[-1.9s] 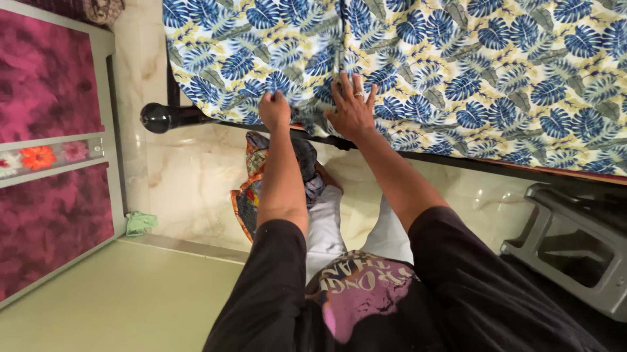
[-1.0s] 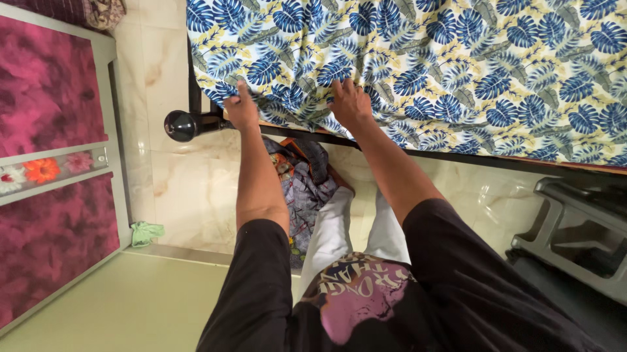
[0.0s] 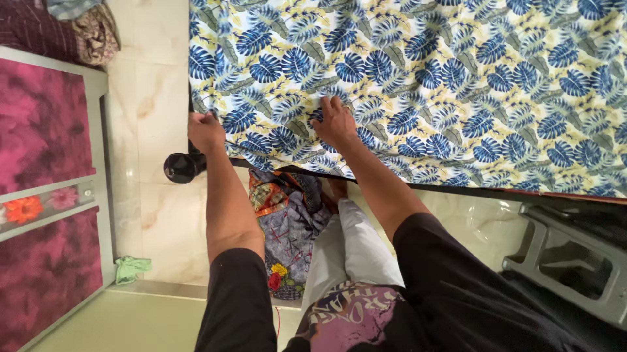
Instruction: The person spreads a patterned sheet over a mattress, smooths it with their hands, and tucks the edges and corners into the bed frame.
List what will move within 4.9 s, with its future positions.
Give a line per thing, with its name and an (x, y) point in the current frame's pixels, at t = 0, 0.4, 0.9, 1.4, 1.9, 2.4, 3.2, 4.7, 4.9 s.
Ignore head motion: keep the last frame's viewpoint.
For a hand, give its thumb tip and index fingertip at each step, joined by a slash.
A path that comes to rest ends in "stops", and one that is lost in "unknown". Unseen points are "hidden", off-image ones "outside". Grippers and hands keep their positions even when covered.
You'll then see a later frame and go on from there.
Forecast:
blue leaf-patterned bed sheet: (411, 88) (393, 87) (384, 86) (391, 73) (393, 76) (394, 76) (407, 66) (385, 78) (389, 75)
left hand: (208, 115)/(202, 117) (187, 116)/(181, 124) (191, 126)/(197, 131) (190, 111)/(202, 101) (170, 120)/(166, 124) (228, 95)/(189, 89) (211, 105)/(214, 116) unknown
right hand: (313, 124)/(323, 99) (312, 123)/(322, 99) (308, 121)/(321, 95) (308, 124)/(325, 94) (308, 126)/(324, 95) (308, 125)/(324, 93) (297, 134)/(321, 91) (272, 142)/(284, 81) (273, 142)/(285, 82)

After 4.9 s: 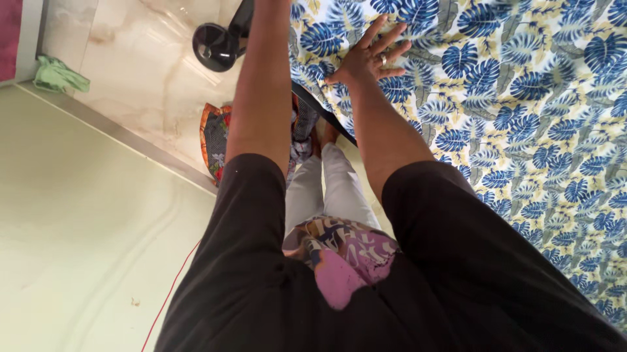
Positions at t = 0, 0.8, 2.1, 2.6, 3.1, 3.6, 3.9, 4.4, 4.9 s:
blue leaf-patterned bed sheet: (490, 103) (497, 94) (492, 100) (487, 104) (482, 120) (472, 140) (460, 144) (458, 148) (454, 149)
left hand: (326, 12)/(312, 2) outside (314, 22)/(273, 9) (275, 45)/(278, 53) (264, 38)/(268, 45) (308, 67)/(286, 67) (295, 77)/(293, 86) (331, 67)/(314, 60) (333, 55)/(314, 48)
right hand: (326, 73)/(388, 17) (325, 77)/(390, 18) (325, 73)/(393, 18) (325, 75)/(392, 19) (325, 77)/(388, 18) (353, 101)/(373, 62) (386, 134)/(417, 111) (442, 161)/(460, 177) (478, 178)/(458, 179)

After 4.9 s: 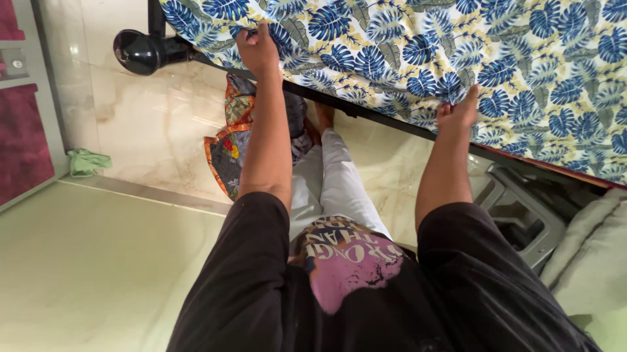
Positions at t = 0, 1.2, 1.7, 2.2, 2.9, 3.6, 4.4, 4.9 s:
blue leaf-patterned bed sheet: (431, 61) (412, 55) (416, 51) (419, 45) (418, 41) (414, 35) (414, 27) (408, 43)
left hand: (262, 24)/(247, 29) (241, 8)/(244, 13) (233, 1)/outside outside/(218, 11) outside outside outside (257, 11)/(238, 29)
right hand: (480, 83)/(461, 96) (496, 85)/(481, 73) (506, 92)/(498, 72) (491, 88)/(476, 75) (456, 85)/(439, 78) (456, 83)/(439, 78) (455, 83)/(441, 77) (455, 81)/(434, 78)

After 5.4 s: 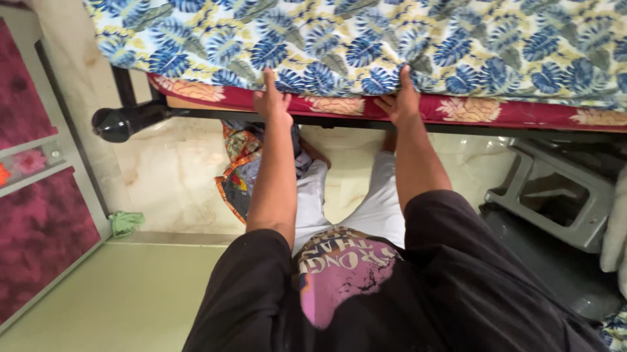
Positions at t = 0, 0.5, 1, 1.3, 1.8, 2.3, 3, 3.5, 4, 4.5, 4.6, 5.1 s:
blue leaf-patterned bed sheet: (362, 47) (400, 50) (442, 52) (452, 53) (471, 54) (466, 60) (442, 73) (441, 67) (436, 67) (403, 64) (399, 64) (380, 65)
left hand: (267, 69)/(269, 81) (360, 76)/(358, 80) (385, 73)/(382, 68) (410, 75)/(403, 74) (429, 76)/(426, 67) (402, 83)/(401, 73) (334, 102)/(331, 102) (311, 92)/(314, 88) (310, 94)/(311, 90) (250, 93)/(257, 84) (236, 96)/(241, 90) (189, 95)/(196, 85)
right hand: (407, 68)/(393, 73) (496, 86)/(468, 78) (544, 92)/(529, 87) (530, 104)/(520, 108) (526, 111)/(521, 116) (548, 101)/(545, 105) (548, 116)/(549, 123) (503, 97)/(548, 83) (371, 96)/(366, 50) (377, 84)/(368, 48) (380, 88)/(369, 49) (363, 115)/(372, 50)

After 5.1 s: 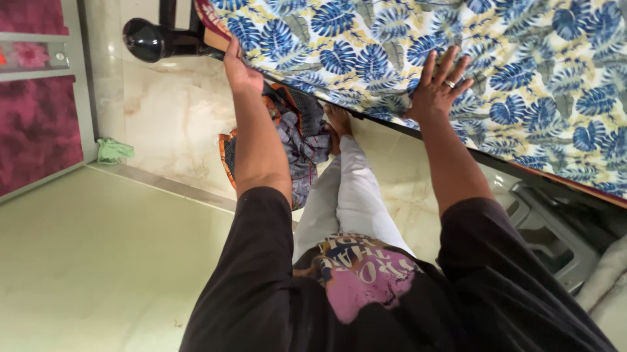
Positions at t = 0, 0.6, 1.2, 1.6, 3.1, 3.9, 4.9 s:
blue leaf-patterned bed sheet: (441, 66) (426, 48) (410, 39) (420, 32) (429, 27) (428, 1) outside
left hand: (232, 37)/(242, 29) (227, 49)/(219, 50) (215, 19)/(220, 22) (192, 34)/(197, 23) (204, 1)/(203, 4) outside outside
right hand: (402, 114)/(438, 48) (355, 97)/(414, 46) (319, 80)/(313, 0) (321, 82)/(316, 4) (319, 82)/(314, 4) (320, 83)/(315, 9) (316, 89)/(316, 13)

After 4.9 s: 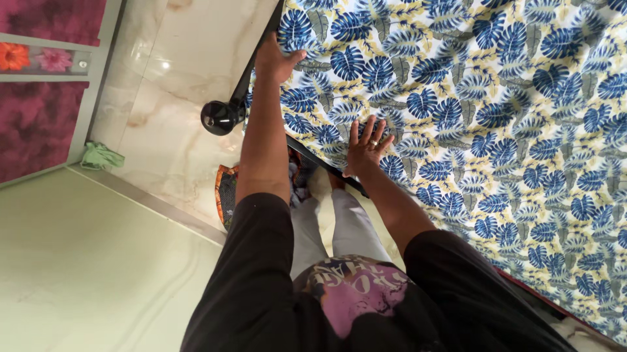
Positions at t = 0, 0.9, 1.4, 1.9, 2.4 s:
blue leaf-patterned bed sheet: (465, 117) (425, 123) (432, 102) (446, 85) (470, 55)
left hand: (306, 52)/(273, 31) (305, 16)/outside (336, 17)/outside (332, 18)/outside (338, 39)/outside
right hand: (342, 175)/(358, 120) (325, 163)/(357, 121) unknown

